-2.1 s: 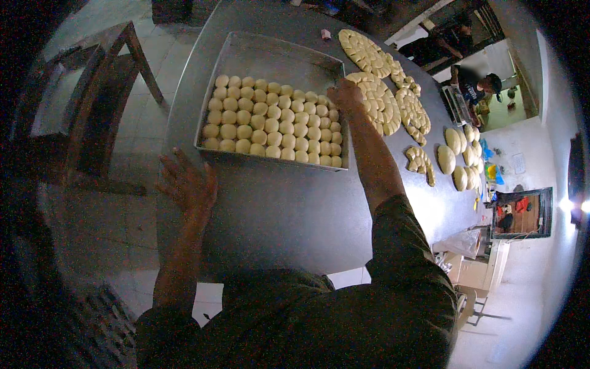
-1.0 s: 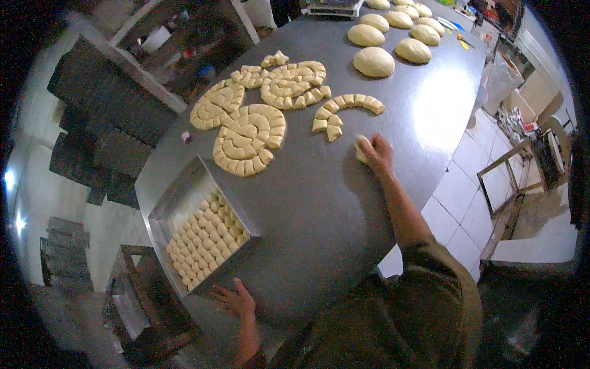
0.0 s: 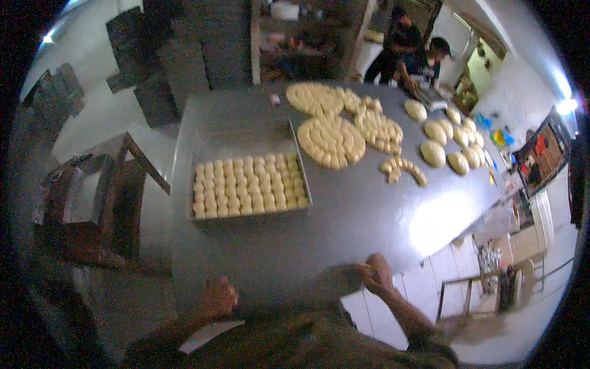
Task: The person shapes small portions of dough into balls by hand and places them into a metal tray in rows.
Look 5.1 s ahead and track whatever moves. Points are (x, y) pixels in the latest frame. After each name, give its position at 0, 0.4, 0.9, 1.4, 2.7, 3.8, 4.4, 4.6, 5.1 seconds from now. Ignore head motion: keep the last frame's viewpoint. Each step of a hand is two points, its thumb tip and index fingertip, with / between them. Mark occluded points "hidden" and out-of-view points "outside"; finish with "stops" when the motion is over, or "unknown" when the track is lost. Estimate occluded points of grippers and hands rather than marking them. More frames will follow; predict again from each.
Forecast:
small dough portion: (224, 293) (230, 279) (226, 229) (230, 274) (207, 151) stops
small dough portion: (366, 271) (368, 259) (365, 214) (362, 241) (263, 248) (207, 158) stops
small dough portion: (392, 178) (392, 178) (392, 178) (392, 178) (392, 178) (392, 178) (385, 191) (297, 234) (227, 255)
small dough portion: (395, 172) (395, 172) (395, 172) (395, 172) (395, 172) (395, 172) (393, 187) (314, 230) (347, 246)
left hand: (240, 282)/(235, 276) (236, 261)/(230, 257) (233, 240)/(228, 239) (231, 256)/(226, 255) (200, 226)/(182, 218) (192, 237)/(177, 227) (215, 232)/(201, 225) (271, 236)/(273, 235) (242, 261)/(237, 251)
right hand: (367, 253)/(372, 252) (358, 255)/(363, 247) (354, 217)/(360, 212) (353, 227)/(357, 224) (257, 248)/(261, 239) (366, 179)/(376, 182) (386, 184)/(386, 185) (316, 228)/(320, 222) (333, 257)/(342, 249)

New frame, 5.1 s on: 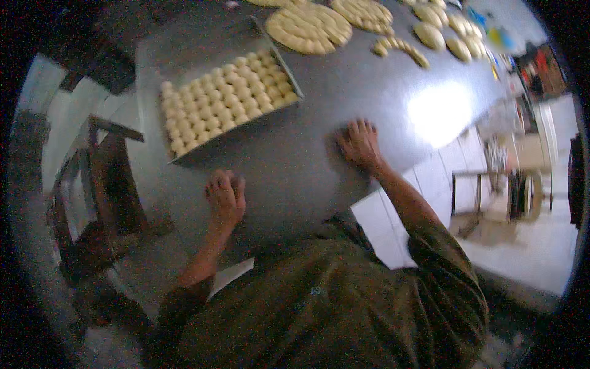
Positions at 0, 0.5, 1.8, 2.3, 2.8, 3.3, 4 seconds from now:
small dough portion: (224, 187) (226, 194) (219, 186) (185, 67) (173, 80) stops
small dough portion: (355, 141) (350, 129) (306, 117) (179, 78) (175, 88) stops
small dough portion: (380, 50) (380, 50) (380, 50) (380, 50) (380, 50) (380, 50) (274, 157)
small dough portion: (386, 42) (386, 42) (386, 42) (386, 42) (386, 42) (386, 42) (293, 158)
left hand: (242, 188)/(233, 179) (231, 182)/(226, 180) (174, 182)/(160, 181) (185, 167)/(162, 175) (195, 169)/(172, 172) (221, 178)/(194, 177) (252, 154)/(249, 156)
right hand: (341, 156)/(349, 145) (337, 119)/(343, 112) (296, 124)/(298, 113) (176, 80)/(182, 70) (186, 59)/(188, 46) (372, 59)/(387, 56) (290, 154)/(299, 151)

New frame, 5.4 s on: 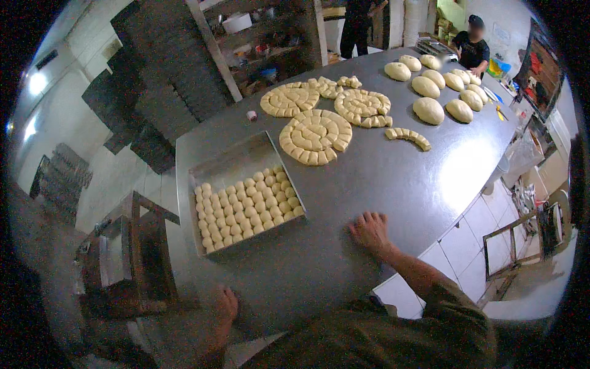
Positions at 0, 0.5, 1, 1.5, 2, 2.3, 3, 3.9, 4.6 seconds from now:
small dough portion: (226, 300) (240, 264) (243, 277) (239, 217) (219, 178) stops
small dough portion: (367, 231) (360, 216) (368, 232) (236, 220) (221, 185) stops
small dough portion: (391, 134) (391, 134) (391, 134) (391, 134) (391, 134) (391, 134) (417, 174) (265, 296) (246, 277)
small dough portion: (401, 133) (401, 133) (401, 133) (401, 133) (401, 133) (401, 133) (420, 168) (356, 257) (342, 220)
left hand: (230, 283)/(224, 279) (244, 260)/(239, 261) (207, 261)/(195, 257) (215, 256)/(196, 257) (218, 255)/(200, 254) (214, 266)/(201, 258) (253, 260)/(232, 253) (274, 291)/(269, 282) (245, 277)/(240, 275)
right hand: (352, 230)/(359, 221) (351, 216)/(355, 210) (356, 226)/(359, 223) (233, 227)/(238, 222) (229, 168)/(237, 163) (356, 158)/(363, 156) (414, 165)/(415, 171) (349, 252)/(356, 241) (328, 231)/(334, 218)

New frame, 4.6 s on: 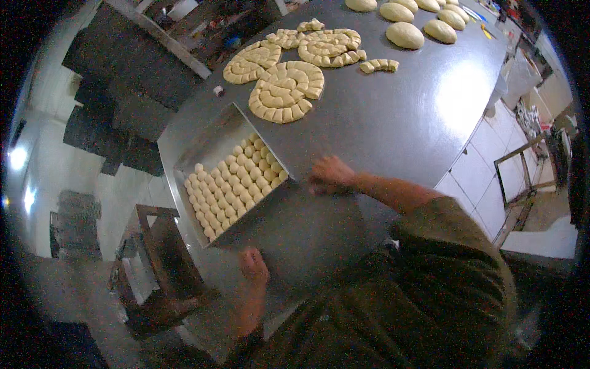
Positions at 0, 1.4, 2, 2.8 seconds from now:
small dough portion: (251, 261) (246, 265) (225, 138) (216, 158)
small dough portion: (324, 175) (259, 256) (229, 143) (222, 163)
left hand: (251, 261)/(246, 261) (213, 246)/(200, 250) stops
right hand: (314, 191)/(316, 175) (262, 254)/(262, 242) (215, 146)/(219, 137) (213, 142)/(214, 134)

